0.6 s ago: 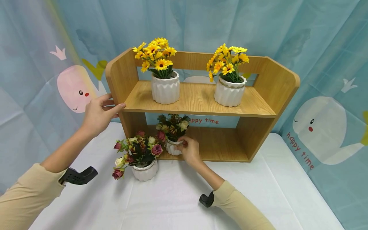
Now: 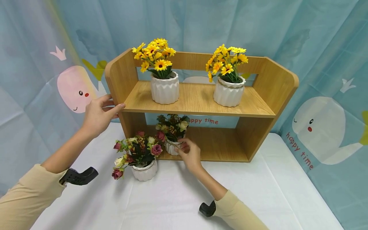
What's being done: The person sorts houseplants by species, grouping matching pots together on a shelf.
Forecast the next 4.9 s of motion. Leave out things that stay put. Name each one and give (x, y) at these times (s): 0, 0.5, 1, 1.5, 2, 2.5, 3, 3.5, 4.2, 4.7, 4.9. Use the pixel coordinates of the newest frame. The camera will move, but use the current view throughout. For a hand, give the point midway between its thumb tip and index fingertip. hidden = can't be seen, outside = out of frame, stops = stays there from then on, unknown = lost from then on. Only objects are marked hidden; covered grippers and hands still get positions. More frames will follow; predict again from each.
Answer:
right hand: (172, 146) (164, 154) (151, 163) (140, 170) (135, 173) (132, 174) (134, 176) stops

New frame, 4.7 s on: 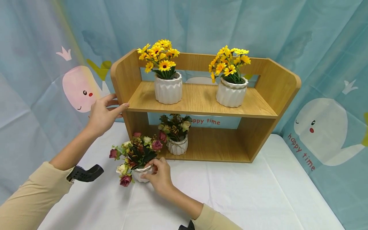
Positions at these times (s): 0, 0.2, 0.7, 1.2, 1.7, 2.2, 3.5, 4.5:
white pot of pink and cream roses: (139, 159) (139, 160) (144, 160) (152, 161) (162, 161) (176, 160) (211, 150) (219, 139)
right hand: (138, 174) (139, 174) (145, 176) (153, 176) (164, 176) (176, 174) (210, 164) (219, 150)

